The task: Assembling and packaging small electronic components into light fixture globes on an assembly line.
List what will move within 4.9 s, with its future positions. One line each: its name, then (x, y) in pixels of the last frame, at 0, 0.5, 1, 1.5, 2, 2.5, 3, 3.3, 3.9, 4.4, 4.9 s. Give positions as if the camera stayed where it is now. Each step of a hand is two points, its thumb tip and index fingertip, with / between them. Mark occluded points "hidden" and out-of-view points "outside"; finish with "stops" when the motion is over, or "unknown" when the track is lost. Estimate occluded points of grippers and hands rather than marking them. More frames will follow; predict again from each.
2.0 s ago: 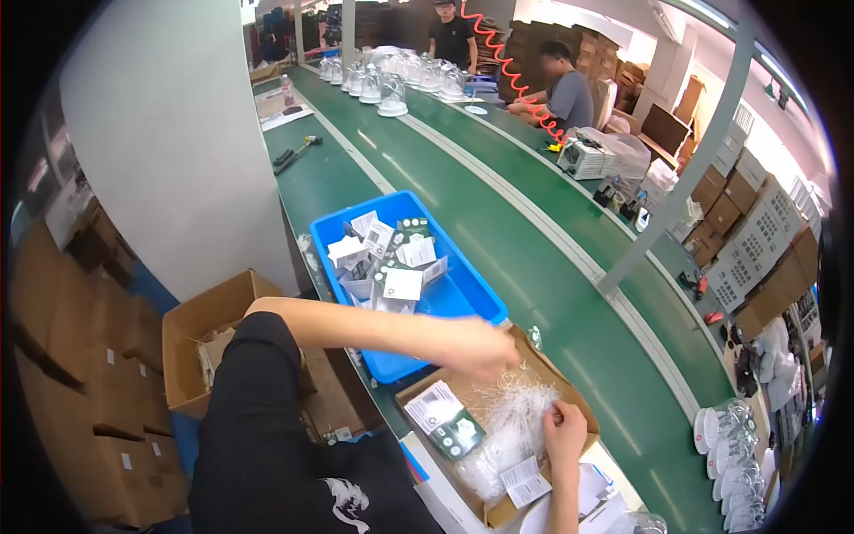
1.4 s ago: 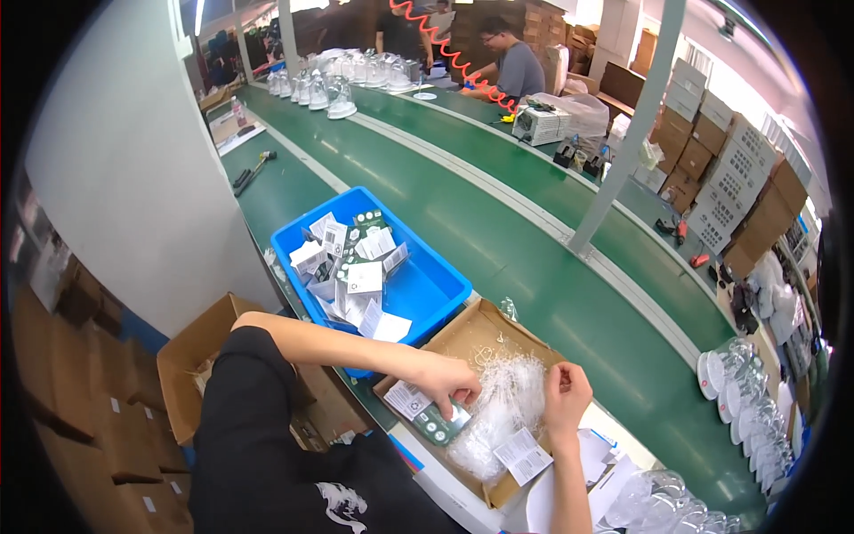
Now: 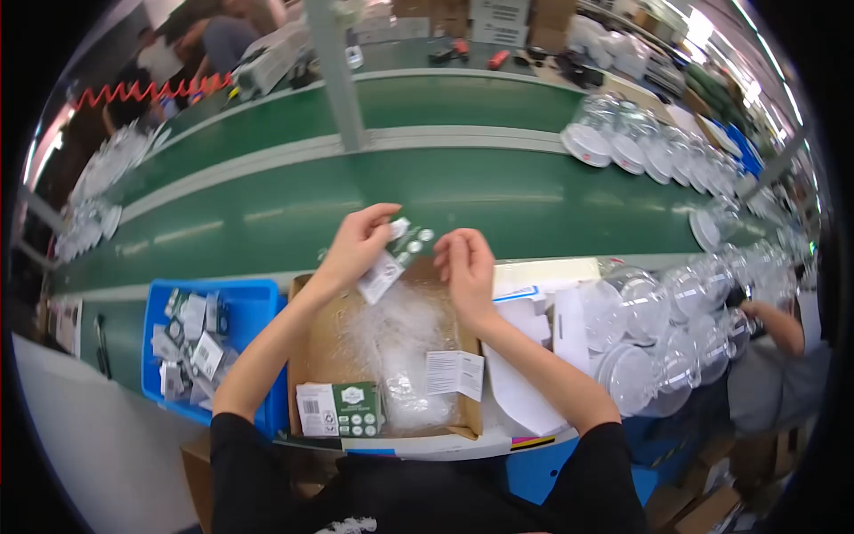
green and white folding hang tag: (394, 259) (417, 251) (416, 256) (415, 251) (391, 271) (386, 290) (385, 266) (411, 256) (406, 261) (405, 254) (410, 268)
thin clear plastic tag fastener: (442, 242) (451, 246) (435, 247) (443, 256) (435, 250) (415, 267) (427, 243) (431, 253) (430, 258) (433, 254) (447, 249)
left hand: (389, 226)/(398, 213) (413, 252)/(413, 232) (415, 256)/(417, 229) (416, 243)/(418, 233) (408, 241)/(407, 247) (410, 260)/(403, 266) (389, 250)/(393, 234) (415, 254)/(416, 242) (419, 259)/(419, 249) (418, 257)/(422, 246) (429, 256)/(436, 251)
right hand: (454, 238)/(443, 240) (450, 247)/(442, 252) (436, 252)/(429, 257) (443, 256)/(439, 265) (437, 255)/(436, 260) (412, 277)/(409, 276) (426, 250)/(423, 254) (432, 254)/(429, 265) (432, 261)/(432, 273) (431, 257)/(431, 271) (446, 249)/(443, 263)

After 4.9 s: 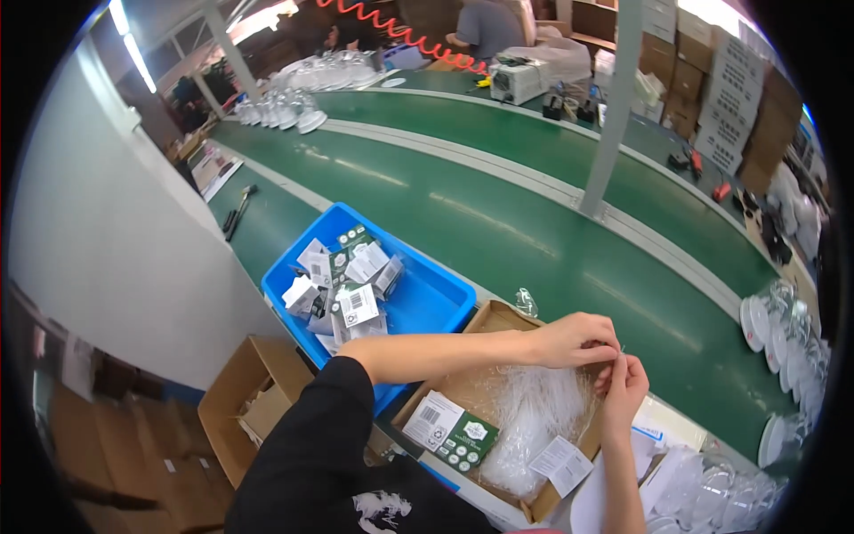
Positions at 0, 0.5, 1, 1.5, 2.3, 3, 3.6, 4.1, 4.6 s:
left hand: (610, 354)/(615, 352) (612, 346)/(599, 349) (613, 341)/(609, 343) (616, 336)/(615, 345) (618, 342)/(623, 346) (615, 352)/(623, 339) (614, 353)/(624, 339) (609, 354)/(600, 343) (608, 356)/(594, 344)
right hand: (620, 353)/(610, 363) (615, 357)/(611, 361) (597, 371)/(597, 365) (599, 373)/(597, 364) (628, 358)/(627, 351) (628, 355)/(628, 347) (621, 355)/(620, 351) (614, 359)/(613, 353) (614, 360)/(613, 354)

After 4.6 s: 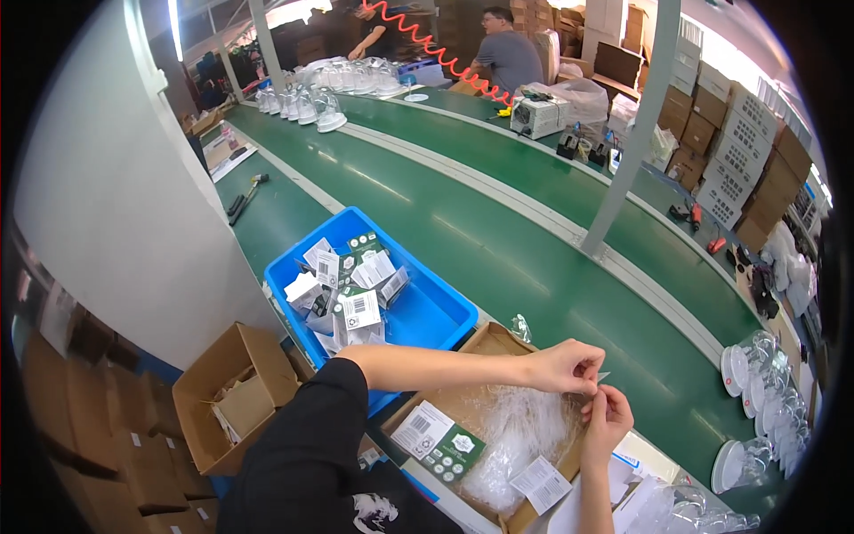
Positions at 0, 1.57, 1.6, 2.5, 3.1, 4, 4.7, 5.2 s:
green and white folding hang tag: (594, 383) (590, 398) (589, 399) (339, 237) (349, 232) stops
green and white folding hang tag: (438, 441) (438, 441) (438, 441) (438, 441) (438, 441) (500, 421) (530, 391) (528, 394)
left hand: (594, 389)/(582, 376) (597, 384)/(602, 379) (596, 383)/(601, 377) (349, 237)/(357, 230) (443, 415)/(466, 394) (499, 398)/(509, 400) (533, 366)/(537, 372) (528, 376)/(540, 375)
right hand: (598, 393)/(597, 388) (617, 391)/(615, 390) (617, 390)/(614, 389) (585, 390)/(585, 388) (555, 399)/(563, 389) (561, 395)/(562, 397) (582, 393)/(578, 386) (572, 399)/(576, 385)

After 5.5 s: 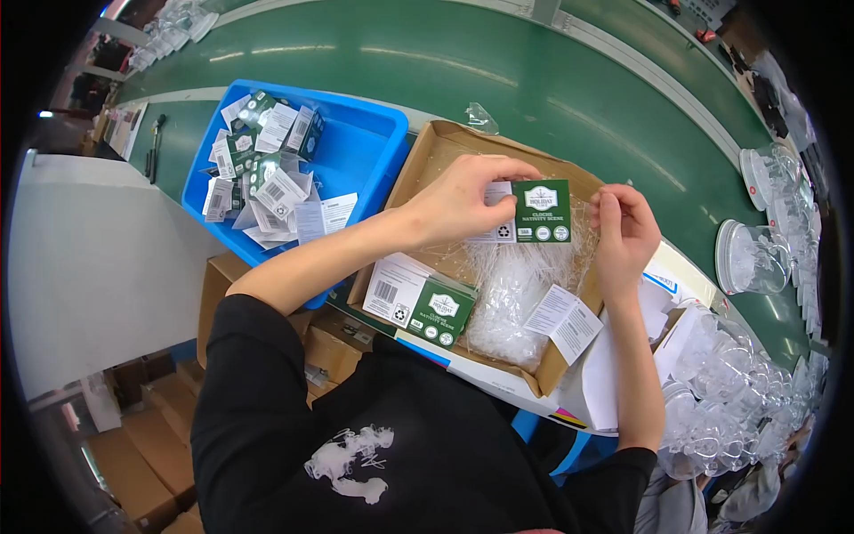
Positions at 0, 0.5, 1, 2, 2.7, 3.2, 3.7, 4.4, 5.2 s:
green and white folding hang tag: (520, 212) (530, 208) (530, 212) (516, 238) (513, 251) (509, 241) (515, 231) (518, 220) (513, 223)
thin clear plastic tag fastener: (598, 195) (573, 198) (552, 203) (572, 203) (560, 221) (541, 216) (546, 213) (546, 215) (542, 219)
left hand: (511, 200)/(533, 177) (523, 202)/(543, 161) (531, 229)/(524, 181) (527, 219)/(540, 204) (534, 225)/(537, 218) (533, 226)/(540, 209) (533, 227)/(546, 201) (523, 213)/(543, 181) (519, 219)/(539, 192)
right hand: (595, 198)/(593, 194) (572, 206)/(570, 200) (549, 219)/(546, 211) (586, 201)/(582, 196) (567, 213)/(565, 212) (547, 222)/(550, 216) (549, 223)/(558, 222) (546, 219)/(558, 220) (541, 232)/(552, 233)

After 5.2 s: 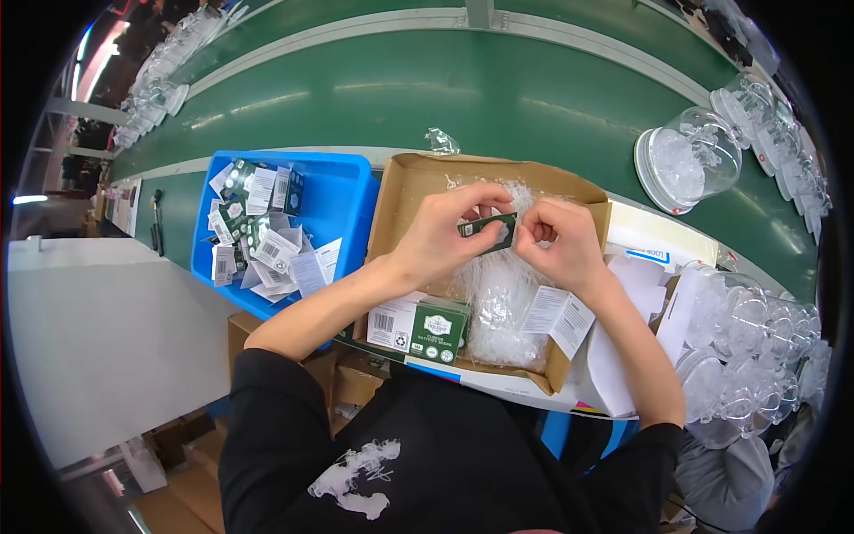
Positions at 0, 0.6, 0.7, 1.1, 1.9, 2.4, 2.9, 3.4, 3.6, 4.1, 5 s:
green and white folding hang tag: (488, 234) (490, 233) (490, 235) (495, 241) (525, 262) (493, 226) (456, 251) (528, 230) (490, 282) (500, 320) (497, 317)
thin clear plastic tag fastener: (519, 222) (520, 222) (518, 222) (522, 220) (522, 220) (531, 198) (469, 205) (484, 253) (504, 244) (539, 280) (539, 291)
left hand: (496, 227)/(508, 197) (496, 230)/(509, 202) (496, 232)/(509, 205) (502, 237)/(517, 212) (513, 227)/(524, 210) (506, 211)/(522, 208) (461, 217)/(476, 220) (490, 224)/(497, 199) (493, 236)/(500, 219) (509, 298)/(520, 249) (516, 297)/(536, 235)
right hand: (521, 234)/(532, 233) (521, 231)/(532, 231) (521, 232)/(532, 233) (524, 229)/(532, 229) (525, 228)/(532, 223) (565, 186)/(554, 187) (483, 236)/(478, 224) (500, 287)/(489, 271) (522, 281)/(515, 257) (558, 286)/(549, 269) (549, 284)/(550, 275)

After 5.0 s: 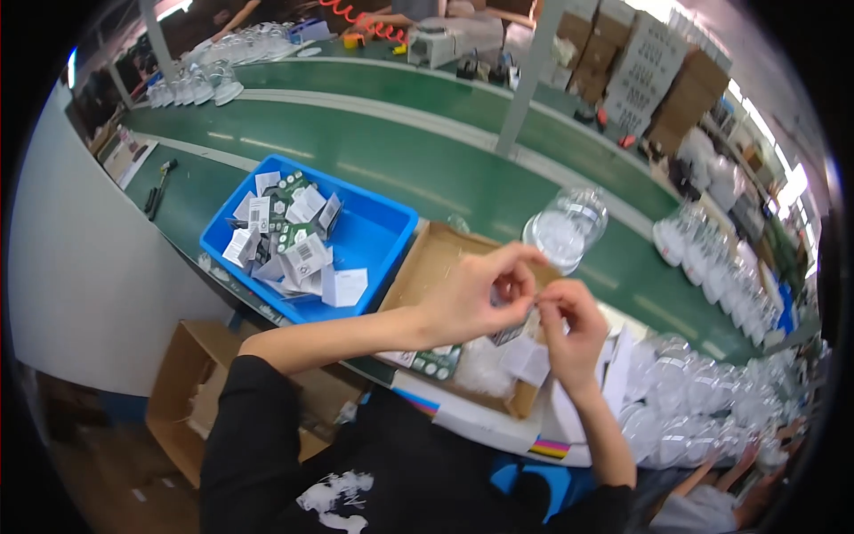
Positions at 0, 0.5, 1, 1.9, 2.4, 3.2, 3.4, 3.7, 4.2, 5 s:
green and white folding hang tag: (507, 320) (506, 327) (507, 298) (542, 192) (530, 187) (516, 185) (517, 187) (507, 189) (495, 185) (472, 159)
thin clear plastic tag fastener: (536, 302) (536, 295) (534, 286) (565, 172) (554, 169) (547, 162) (550, 161) (539, 161) (530, 157) hidden
left hand: (525, 302)/(542, 263) (528, 301)/(546, 265) (509, 303)/(523, 248) (553, 173)/(554, 167) (542, 168)/(543, 166) (533, 165)/(537, 159) (545, 166)/(549, 158) (534, 173)/(531, 167) (524, 173)/(523, 165) (496, 145)/(500, 142)
right hand: (540, 303)/(542, 295) (540, 301)/(541, 294) (547, 287)/(546, 283) (577, 179)/(576, 179) (563, 178)/(564, 178) (555, 176)/(557, 174) (553, 171)/(557, 171) (538, 176)/(542, 174) (529, 172)/(530, 166) (566, 320)/(567, 312)

